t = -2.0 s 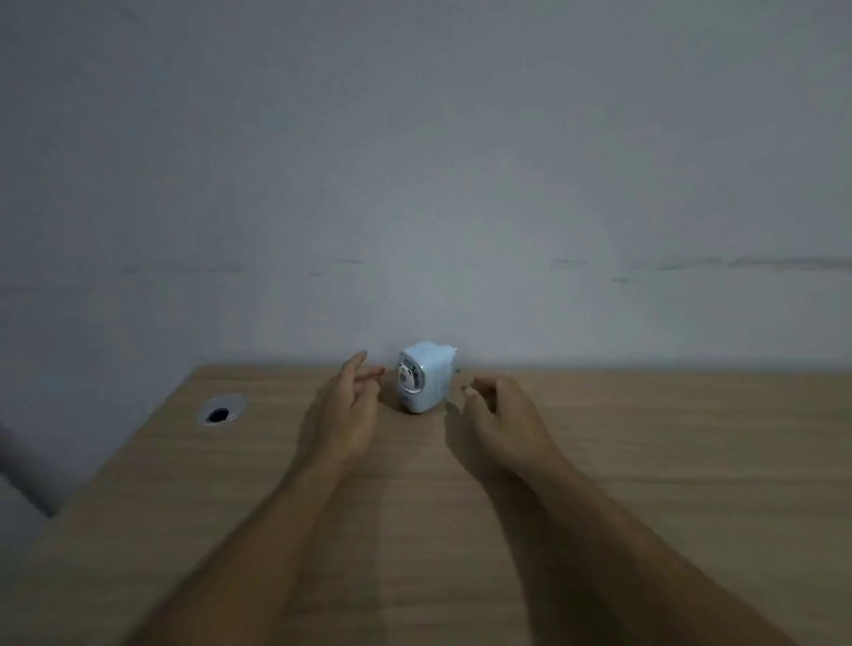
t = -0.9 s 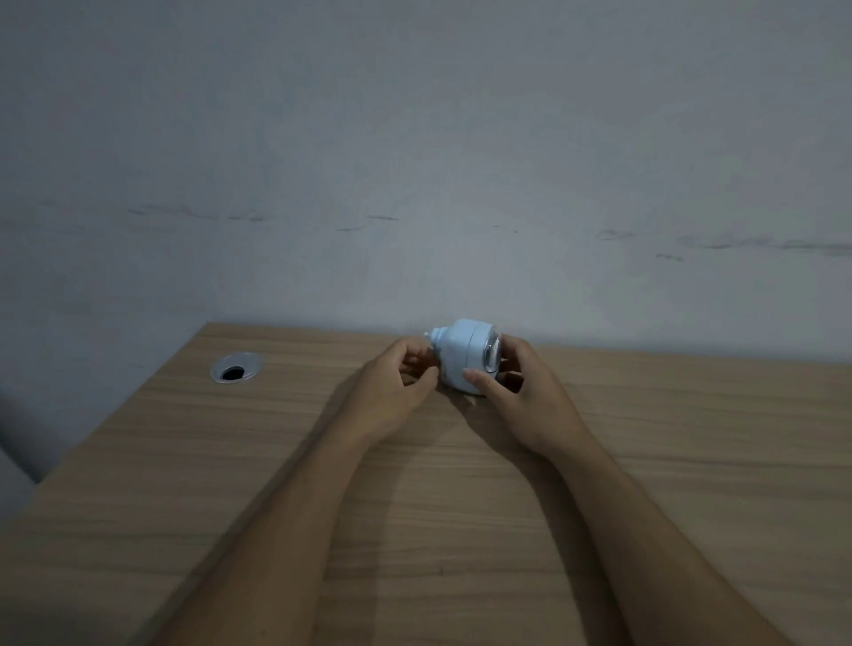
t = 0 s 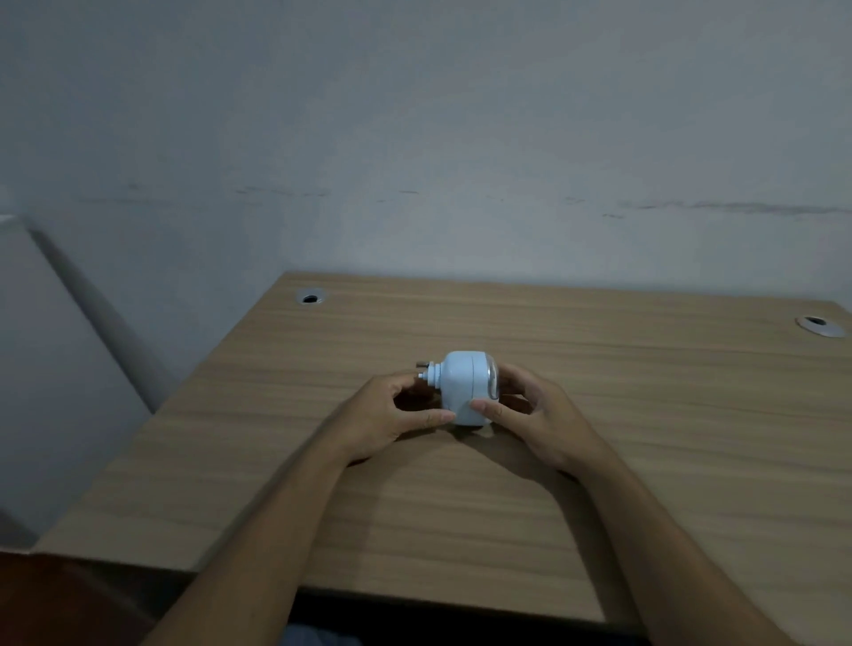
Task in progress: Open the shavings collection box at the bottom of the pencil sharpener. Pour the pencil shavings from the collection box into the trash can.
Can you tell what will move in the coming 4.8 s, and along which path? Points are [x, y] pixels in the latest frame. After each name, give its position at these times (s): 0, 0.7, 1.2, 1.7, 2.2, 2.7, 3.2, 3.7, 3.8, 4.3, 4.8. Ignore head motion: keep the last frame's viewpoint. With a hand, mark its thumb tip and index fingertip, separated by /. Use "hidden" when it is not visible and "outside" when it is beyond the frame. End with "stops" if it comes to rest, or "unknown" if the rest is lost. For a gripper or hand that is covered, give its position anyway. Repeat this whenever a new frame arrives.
translucent blue shavings collection box: hidden hidden [430, 407] [375, 413] [322, 358] [92, 435] outside outside outside outside outside
left hand: [453, 416]/[451, 381] [450, 425]/[452, 386] [417, 427]/[417, 385] [359, 436]/[360, 390] [302, 384]/[304, 338] [61, 476]/[64, 419] outside outside outside outside outside
right hand: [481, 403]/[481, 366] [466, 425]/[474, 374] [475, 418]/[478, 372] [470, 423]/[478, 369] [363, 369]/[370, 289] [95, 464]/[119, 395] outside outside outside outside outside

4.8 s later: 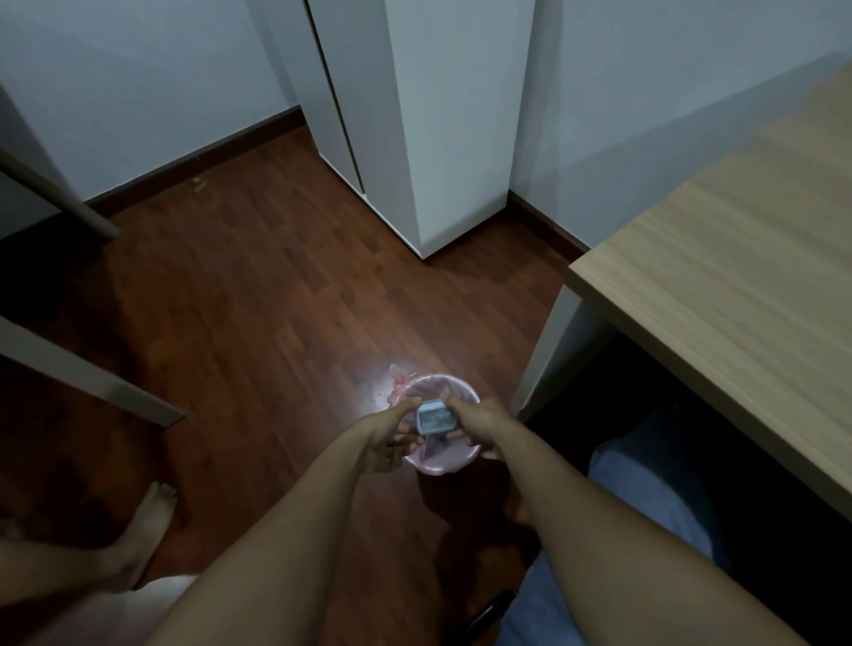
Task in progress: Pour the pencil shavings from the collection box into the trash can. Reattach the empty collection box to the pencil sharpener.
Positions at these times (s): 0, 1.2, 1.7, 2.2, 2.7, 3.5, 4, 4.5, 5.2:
translucent blue shavings collection box: [435, 417] [475, 229] outside outside outside outside outside outside hidden
left hand: [421, 401]/[422, 438] [453, 249]/[457, 214] outside outside outside outside outside outside outside
right hand: [444, 401]/[450, 417] [491, 262]/[502, 218] outside outside outside outside outside outside outside

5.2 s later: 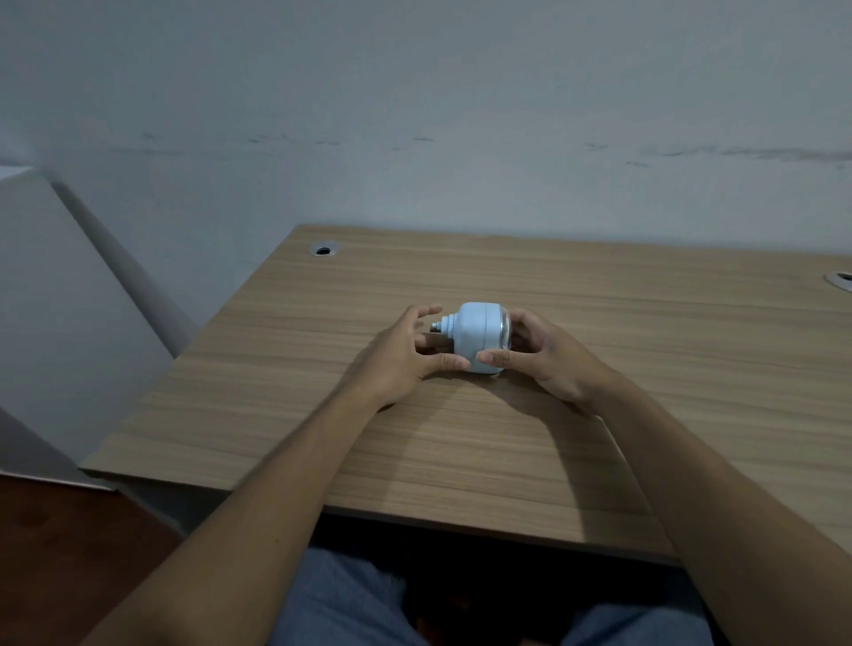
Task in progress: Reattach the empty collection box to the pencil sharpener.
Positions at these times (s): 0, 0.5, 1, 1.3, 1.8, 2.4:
light blue pencil sharpener: [479, 336] [467, 332] [469, 328] [468, 313] [471, 255] [470, 228]
left hand: [477, 368]/[445, 311] [440, 337]/[434, 313] [448, 359]/[450, 318] [452, 340]/[448, 305] [463, 274]/[459, 254] [461, 246]/[456, 225]
right hand: [485, 360]/[487, 323] [479, 361]/[494, 325] [478, 359]/[482, 321] [472, 342]/[480, 302] [475, 269]/[484, 242] [471, 239]/[472, 223]

